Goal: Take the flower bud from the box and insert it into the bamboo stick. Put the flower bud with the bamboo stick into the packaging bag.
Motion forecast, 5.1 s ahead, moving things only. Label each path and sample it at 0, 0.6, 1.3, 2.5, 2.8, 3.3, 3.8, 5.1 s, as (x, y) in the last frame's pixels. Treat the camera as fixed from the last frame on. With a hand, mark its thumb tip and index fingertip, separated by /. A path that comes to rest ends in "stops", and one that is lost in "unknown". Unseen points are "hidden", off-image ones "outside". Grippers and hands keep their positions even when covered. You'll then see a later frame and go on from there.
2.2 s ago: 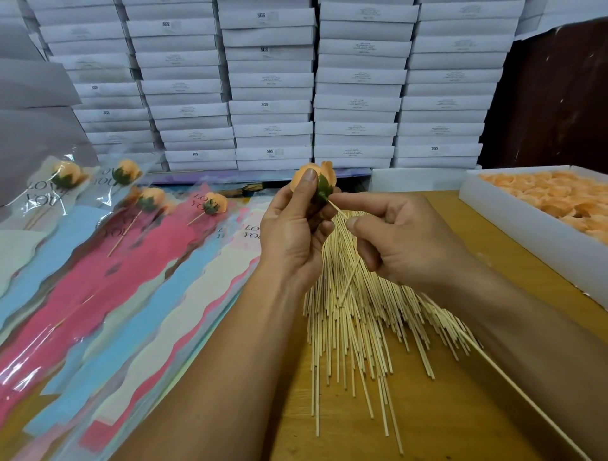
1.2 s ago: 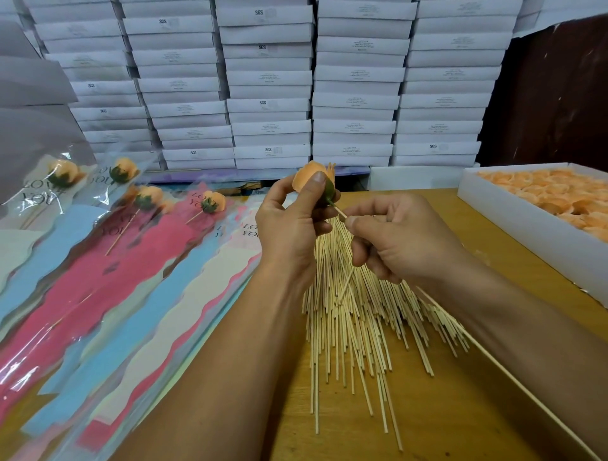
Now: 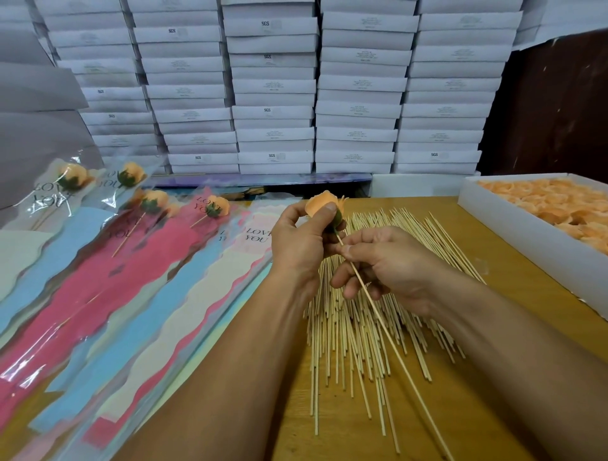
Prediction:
orange rose bud: (326, 210) (354, 207) (346, 210) (349, 206) (356, 193) (343, 196) (331, 206) (357, 194)
bamboo stick: (385, 328) (406, 325) (398, 316) (394, 320) (385, 318) (412, 319) (402, 318) (446, 311)
cream LOVE YOU packaging bag: (185, 321) (185, 321) (185, 321) (225, 344) (250, 386) (362, 348) (344, 343) (345, 378)
left hand: (331, 208)/(324, 208) (325, 234)/(318, 230) (269, 241)/(255, 225) (268, 237)/(265, 254) (316, 249)/(311, 236) (349, 226)/(315, 218) (325, 227)/(304, 217) (319, 246)/(325, 248)
right hand: (338, 247)/(332, 253) (362, 238)/(353, 242) (359, 242)/(350, 246) (359, 241)/(354, 244) (356, 232)/(350, 235) (358, 233)/(348, 240) (348, 248)/(341, 253) (373, 227)/(363, 231)

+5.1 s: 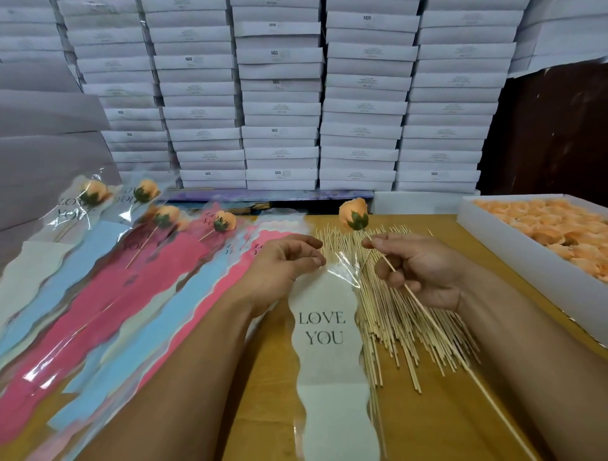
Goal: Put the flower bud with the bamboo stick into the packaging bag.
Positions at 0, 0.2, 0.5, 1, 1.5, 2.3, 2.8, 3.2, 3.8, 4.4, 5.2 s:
orange rose bud: (354, 214) (367, 208) (395, 202) (416, 213) (419, 207) (369, 190) (356, 201) (374, 228) (356, 246) (357, 257) (321, 268)
bamboo stick: (437, 326) (440, 324) (418, 305) (405, 282) (390, 281) (354, 308) (343, 310) (338, 337) (355, 332) (359, 332) (348, 323)
cream LOVE YOU packaging bag: (333, 380) (319, 381) (326, 382) (290, 426) (307, 437) (355, 409) (349, 406) (333, 417) (355, 403) (356, 397) (375, 373)
left hand: (318, 261)/(325, 264) (324, 267)/(329, 268) (323, 270)/(331, 267) (333, 324)/(350, 325) (346, 329)/(366, 327) (344, 279)/(351, 273) (337, 273)/(346, 268) (349, 292)/(358, 289) (347, 274)/(348, 269) (342, 259)/(341, 261) (312, 232)/(313, 237)
right hand: (369, 245)/(360, 248) (382, 244)/(367, 249) (394, 232)/(381, 228) (401, 234)/(392, 237) (396, 235)/(387, 234) (354, 245)/(343, 249) (358, 230)/(342, 243) (380, 224)/(372, 216) (358, 238)/(352, 237) (360, 223)/(350, 247) (336, 282)/(333, 290)

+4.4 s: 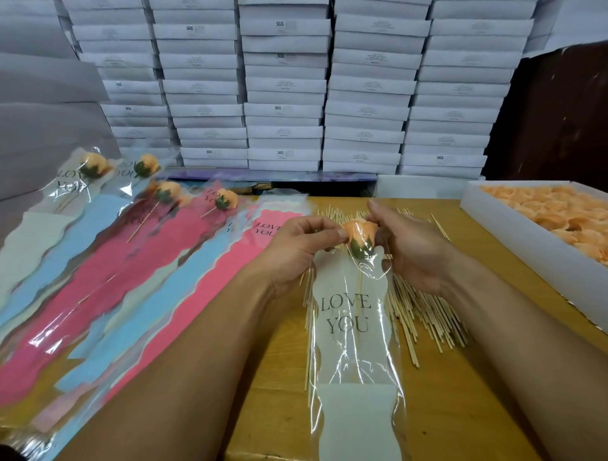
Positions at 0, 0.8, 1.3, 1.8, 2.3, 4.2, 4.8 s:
orange rose bud: (360, 236) (324, 246) (323, 225) (378, 189) (344, 123) hidden (123, 150)
bamboo stick: (359, 309) (349, 300) (350, 276) (369, 236) (336, 168) hidden (99, 172)
cream LOVE YOU packaging bag: (354, 371) (379, 349) (391, 331) (366, 312) (321, 262) hidden (70, 189)
left hand: (345, 238)/(344, 239) (316, 210)/(316, 215) (313, 198)/(300, 204) (348, 266)/(338, 290) (325, 278)/(323, 289) unknown
right hand: (364, 201)/(353, 225) (338, 258)/(334, 268) (341, 273)/(338, 274) (362, 223)/(362, 226) (338, 239)/(324, 259) (346, 248)/(337, 258) (365, 240)/(363, 252)

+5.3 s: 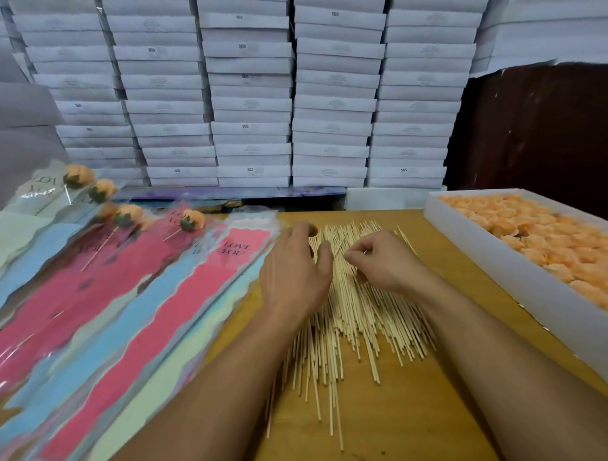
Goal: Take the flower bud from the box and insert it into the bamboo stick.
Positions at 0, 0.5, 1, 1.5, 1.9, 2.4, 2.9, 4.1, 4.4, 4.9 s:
orange rose bud: hidden hidden hidden (502, 216) (368, 236) (333, 240) (298, 230) (292, 227) (286, 228) (264, 213)
bamboo stick: hidden hidden hidden hidden hidden hidden hidden (373, 308) (367, 319) (354, 329)
left hand: (325, 237)/(314, 227) (327, 245)/(318, 236) (328, 249)/(320, 243) (329, 247)/(322, 242) (358, 256)/(342, 227) (345, 249)/(335, 245) (305, 237)/(297, 244) (298, 233)/(298, 246) (290, 230)/(298, 238) (267, 211)/(278, 218)
right hand: (344, 249)/(343, 262) (466, 201)/(467, 200) (501, 236)/(503, 232) (500, 211)/(508, 206) (369, 229)/(373, 235) (329, 228)/(337, 241) (330, 246)/(349, 252) (348, 260)/(332, 245) (329, 263)/(314, 266) (305, 256)/(288, 273)

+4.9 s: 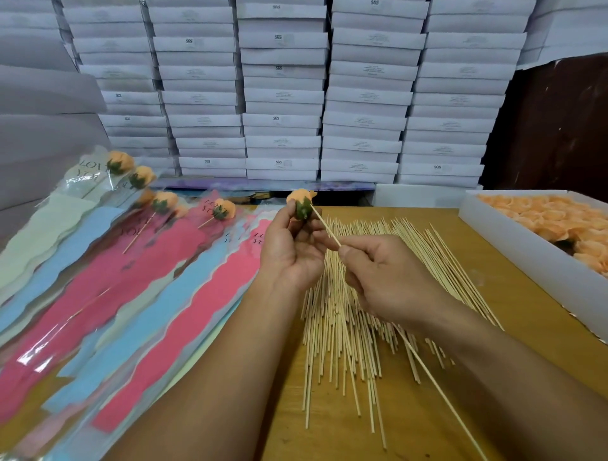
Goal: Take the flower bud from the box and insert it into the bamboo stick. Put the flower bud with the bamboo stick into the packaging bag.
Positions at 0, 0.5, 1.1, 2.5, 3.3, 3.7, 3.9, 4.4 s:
orange rose bud: (301, 203) (300, 202) (301, 202) (328, 204) (336, 208) (348, 198) (355, 187) (330, 191)
bamboo stick: (394, 326) (403, 334) (403, 332) (425, 321) (428, 321) (402, 318) (394, 314) (415, 322)
pink LOVE YOU packaging bag: (190, 318) (190, 318) (190, 318) (190, 318) (247, 275) (215, 348) (265, 368) (344, 356)
left hand: (304, 202)/(315, 210) (304, 200)/(315, 207) (304, 202)/(317, 207) (320, 231)/(327, 237) (258, 251)/(257, 242) (273, 247)/(261, 260) (300, 267)/(297, 272) (337, 228)/(303, 227)
right hand: (344, 249)/(326, 265) (338, 252)/(311, 216) (342, 251)/(319, 215) (368, 244)/(348, 238) (372, 245)/(356, 241) (366, 244)/(356, 248) (368, 242)/(355, 246) (360, 248)/(349, 257)

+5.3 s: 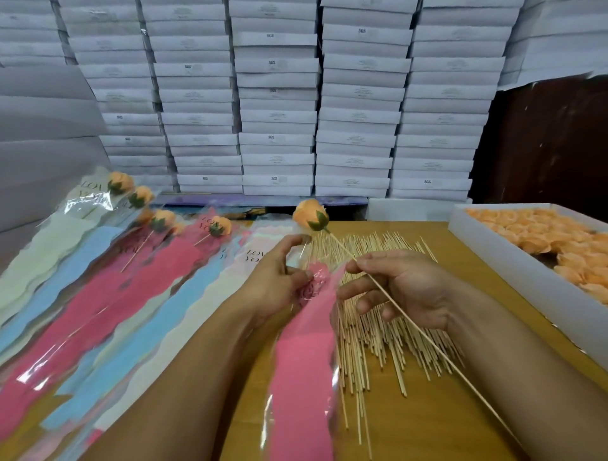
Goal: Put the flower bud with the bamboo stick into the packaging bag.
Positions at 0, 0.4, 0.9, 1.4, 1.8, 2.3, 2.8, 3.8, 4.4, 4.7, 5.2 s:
orange rose bud: (311, 215) (352, 219) (372, 226) (394, 207) (407, 202) (411, 200) (408, 193) (312, 198) (326, 193) (324, 204) (347, 230)
bamboo stick: (415, 326) (437, 323) (413, 285) (361, 257) (368, 257) (370, 261) (371, 262) (349, 309) (338, 311) (348, 322) (372, 344)
pink LOVE YOU packaging bag: (304, 371) (310, 388) (311, 404) (333, 409) (324, 412) (313, 413) (300, 409) (346, 386) (347, 378) (340, 383) (359, 394)
left hand: (309, 273)/(313, 244) (308, 289)/(322, 268) (321, 305)/(331, 281) (333, 303)/(351, 306) (334, 311)/(351, 317) (330, 317)/(339, 330) (333, 316)/(348, 323) (332, 276)/(340, 272) (331, 273)/(343, 265) (335, 284)/(343, 279) (349, 307)/(354, 299)
right hand: (355, 262)/(344, 272) (373, 251)/(362, 257) (377, 246)/(371, 244) (373, 228)/(365, 230) (386, 231)/(379, 230) (389, 231)/(381, 229) (389, 227)/(380, 228) (332, 257)/(315, 251) (325, 259)/(316, 255) (344, 226)/(330, 237) (351, 228)/(349, 221)

